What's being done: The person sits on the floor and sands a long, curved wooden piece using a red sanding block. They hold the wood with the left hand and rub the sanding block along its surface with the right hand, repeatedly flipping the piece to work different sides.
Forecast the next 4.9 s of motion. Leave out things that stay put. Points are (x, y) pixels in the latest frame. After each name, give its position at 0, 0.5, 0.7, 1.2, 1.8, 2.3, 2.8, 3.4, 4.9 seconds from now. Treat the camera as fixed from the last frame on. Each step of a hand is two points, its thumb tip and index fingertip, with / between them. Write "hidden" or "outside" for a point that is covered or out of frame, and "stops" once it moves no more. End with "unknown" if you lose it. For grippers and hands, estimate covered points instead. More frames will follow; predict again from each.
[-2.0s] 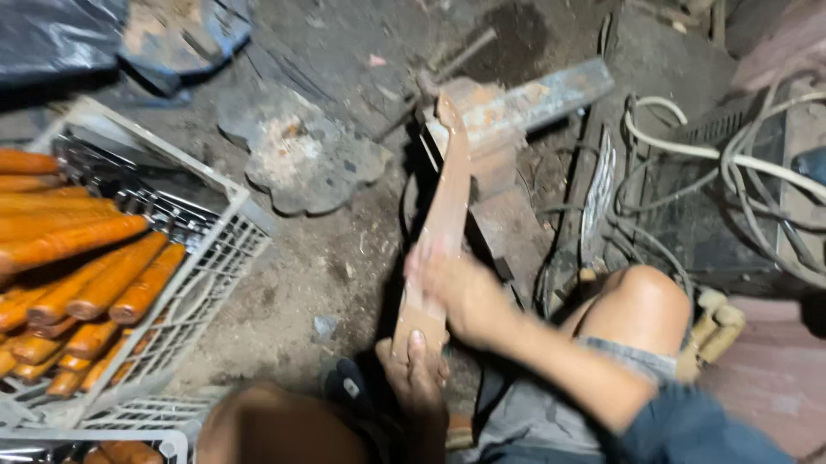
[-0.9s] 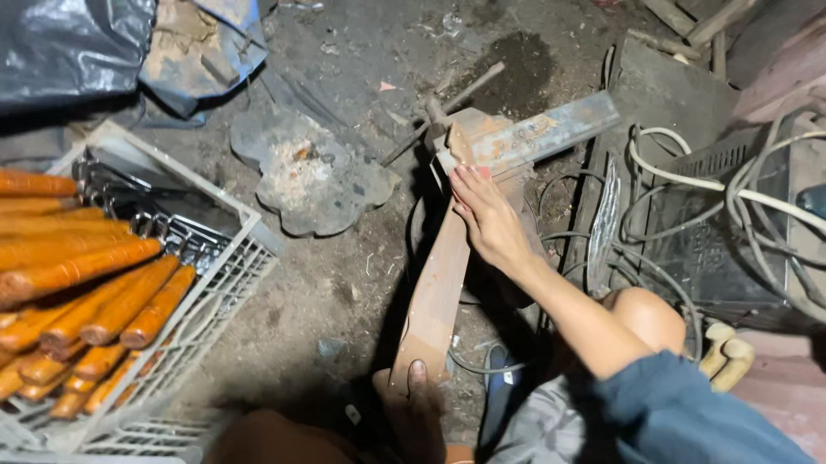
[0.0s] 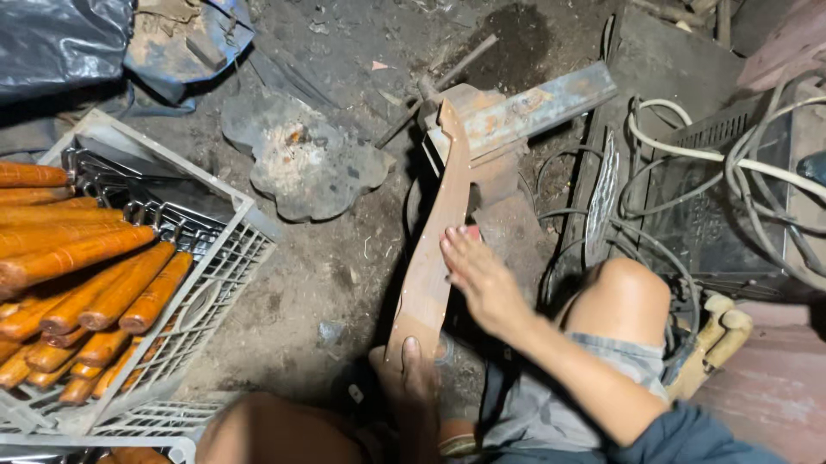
long curved wooden sheath: (438, 235) (438, 236) (431, 236) (436, 246) (438, 263) (408, 252) (409, 266) (407, 258) (419, 238)
red sanding block: (469, 235) (449, 261) (450, 224) (442, 281) (457, 214) (418, 298) (424, 211) (423, 213) (412, 246)
left hand: (406, 328)/(402, 333) (411, 337)/(410, 338) (407, 336)/(409, 339) (383, 337)/(423, 328) (404, 335)/(426, 327) (369, 322)/(382, 303) (386, 335)/(394, 327) (391, 333)/(397, 327) (397, 338)/(404, 338)
right hand: (455, 265)/(450, 231) (444, 288)/(426, 263) (451, 270)/(435, 243) (447, 304)/(432, 274) (462, 253)/(449, 228) (429, 297)/(409, 273) (424, 248)/(410, 222) (428, 254)/(410, 230) (423, 275)/(407, 246)

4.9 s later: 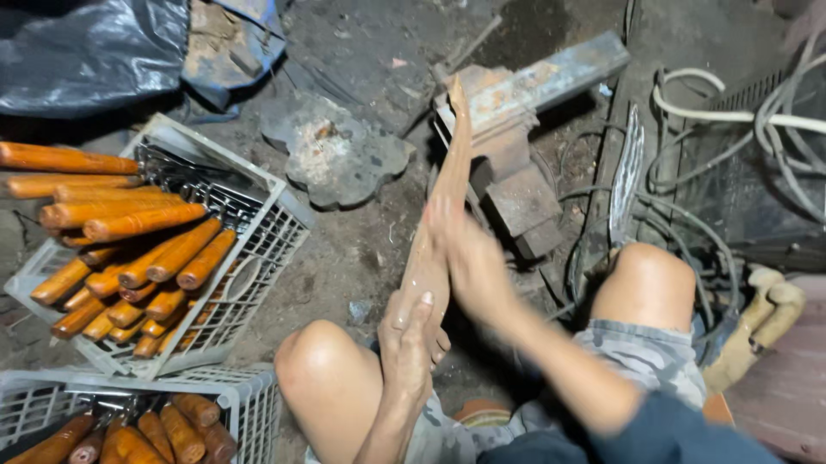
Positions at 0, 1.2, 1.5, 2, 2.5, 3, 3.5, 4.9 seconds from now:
red sanding block: (438, 213) (449, 191) (455, 202) (427, 249) (421, 248) (413, 248) (421, 228) (429, 308)
left hand: (426, 297)/(432, 299) (388, 284)/(439, 285) (388, 285)/(430, 293) (386, 285)/(422, 306) (389, 283)/(430, 306) (385, 286)/(423, 297) (388, 285)/(424, 310) (396, 262)/(416, 232)
right hand: (449, 240)/(433, 212) (465, 211)/(451, 188) (471, 225)/(446, 193) (451, 246)/(428, 234) (443, 240)/(419, 227) (444, 239)/(420, 225) (448, 225)/(426, 225) (452, 306)/(425, 281)

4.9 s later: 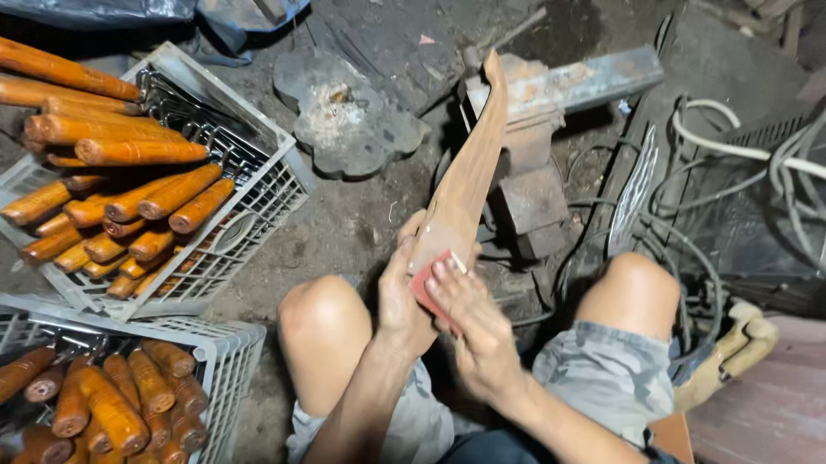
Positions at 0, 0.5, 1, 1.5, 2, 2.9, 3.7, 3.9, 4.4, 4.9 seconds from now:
long curved wooden sheath: (465, 184) (448, 168) (471, 172) (489, 180) (437, 140) (399, 160) (363, 135) (341, 134) (416, 125) (429, 133)
red sanding block: (432, 287) (426, 283) (443, 262) (474, 269) (508, 276) (459, 229) (518, 223) (506, 242) (520, 240) (536, 238)
left hand: (403, 237)/(426, 209) (394, 218)/(412, 192) (417, 222)/(452, 217) (463, 182)/(503, 217) (460, 168)/(468, 182) (431, 175)/(460, 178) (431, 165)/(457, 159) (431, 173)/(449, 172) (421, 140)/(432, 155) (441, 152)/(431, 132)
right hand: (456, 288)/(433, 259) (447, 311)/(434, 280) (466, 274)/(451, 240) (550, 273)/(545, 241) (508, 285)/(504, 243) (478, 257)/(475, 213) (519, 261)/(510, 207) (512, 259)/(504, 202) (552, 255)/(564, 215) (530, 270)/(542, 228)

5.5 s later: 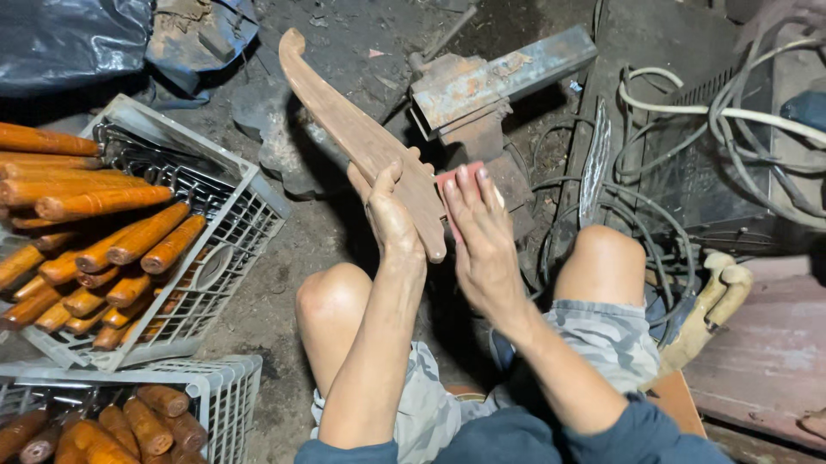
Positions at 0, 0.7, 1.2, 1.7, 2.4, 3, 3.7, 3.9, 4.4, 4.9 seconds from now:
long curved wooden sheath: (368, 144) (377, 160) (386, 184) (390, 187) (430, 141) (447, 161) (433, 168) stops
red sanding block: (462, 187) (467, 186) (461, 205) (465, 223) (466, 190) (457, 207) (423, 240) (443, 208) (450, 204) (431, 225)
left hand: (394, 165)/(367, 147) (395, 182)/(392, 166) (383, 177)/(408, 165) (384, 183)/(399, 172) (393, 154)/(447, 154) (406, 179)/(439, 172) (386, 193)/(413, 181) (386, 187)/(422, 185) (385, 191)/(424, 191) (384, 200)/(419, 195)
right hand: (458, 239)/(450, 197) (464, 234)/(477, 175) (464, 234)/(454, 197) (469, 250)/(448, 208) (475, 235)/(445, 202) (472, 233)/(448, 203) (444, 254)/(426, 237) (458, 231)/(434, 204) (456, 230)/(435, 207) (432, 256)/(417, 232)

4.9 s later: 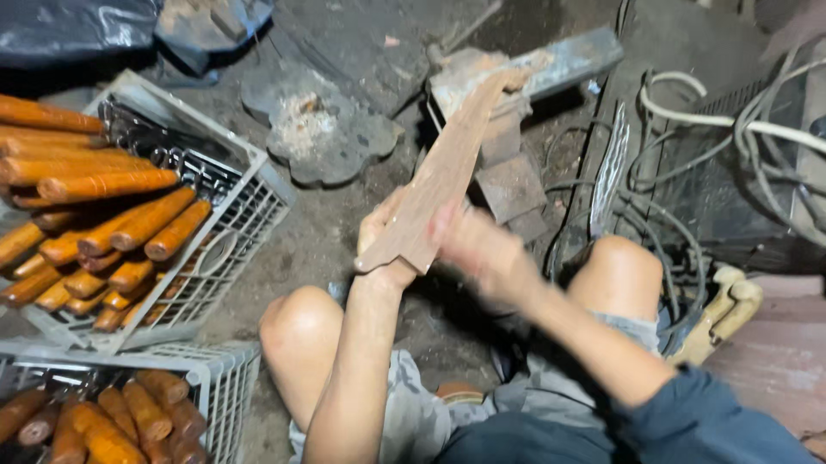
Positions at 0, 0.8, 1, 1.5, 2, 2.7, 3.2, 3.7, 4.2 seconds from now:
long curved wooden sheath: (445, 171) (448, 180) (448, 176) (456, 172) (459, 170) (457, 178) (457, 171) (452, 192) (455, 182)
red sanding block: (445, 228) (426, 254) (425, 245) (437, 215) (447, 213) (427, 255) (450, 177) (469, 160) (436, 210)
left hand: (396, 199)/(433, 195) (405, 193)/(436, 187) (402, 193)/(437, 185) (409, 193)/(437, 186) (411, 198)/(435, 192) (412, 197)/(435, 192) (407, 199)/(439, 195) (409, 211)/(430, 210) (416, 201)/(430, 198)
right hand: (444, 260)/(432, 235) (441, 273)/(420, 258) (454, 251)/(426, 236) (455, 237)/(426, 215) (451, 238)/(430, 216) (450, 250)/(419, 232) (479, 192)/(450, 168) (474, 186)/(450, 163) (454, 224)/(430, 208)

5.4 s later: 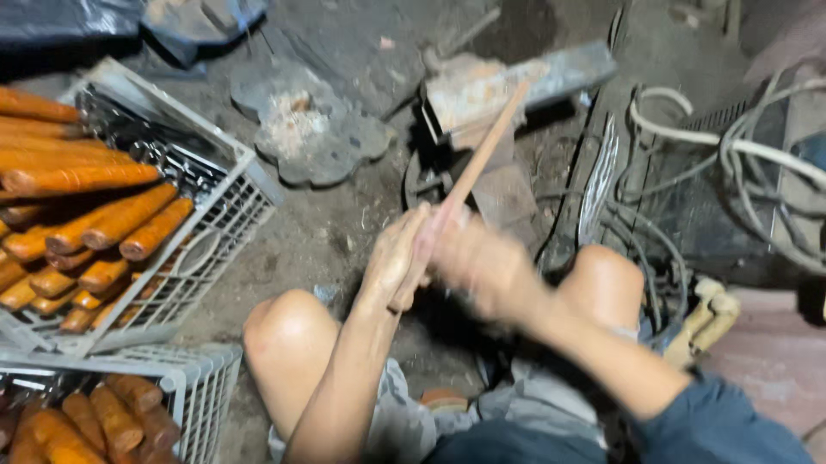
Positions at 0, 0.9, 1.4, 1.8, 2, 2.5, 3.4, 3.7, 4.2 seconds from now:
red sanding block: (436, 232) (420, 256) (473, 189) (460, 212) (498, 164) (448, 245) (461, 228) (451, 204) (445, 260)
left hand: (423, 212)/(442, 217) (426, 205)/(440, 216) (429, 211)/(445, 225) (428, 215)/(442, 227) (429, 217)/(442, 228) (427, 218)/(435, 217) (397, 213)/(432, 188) (398, 214)/(432, 182) (392, 209)/(430, 178)
right hand: (454, 254)/(428, 232) (431, 291)/(413, 253) (462, 253)/(440, 215) (458, 268)/(444, 229) (484, 214)/(470, 180) (454, 258)/(435, 231) (449, 280)/(438, 244) (445, 260)/(434, 220) (443, 268)/(428, 230)

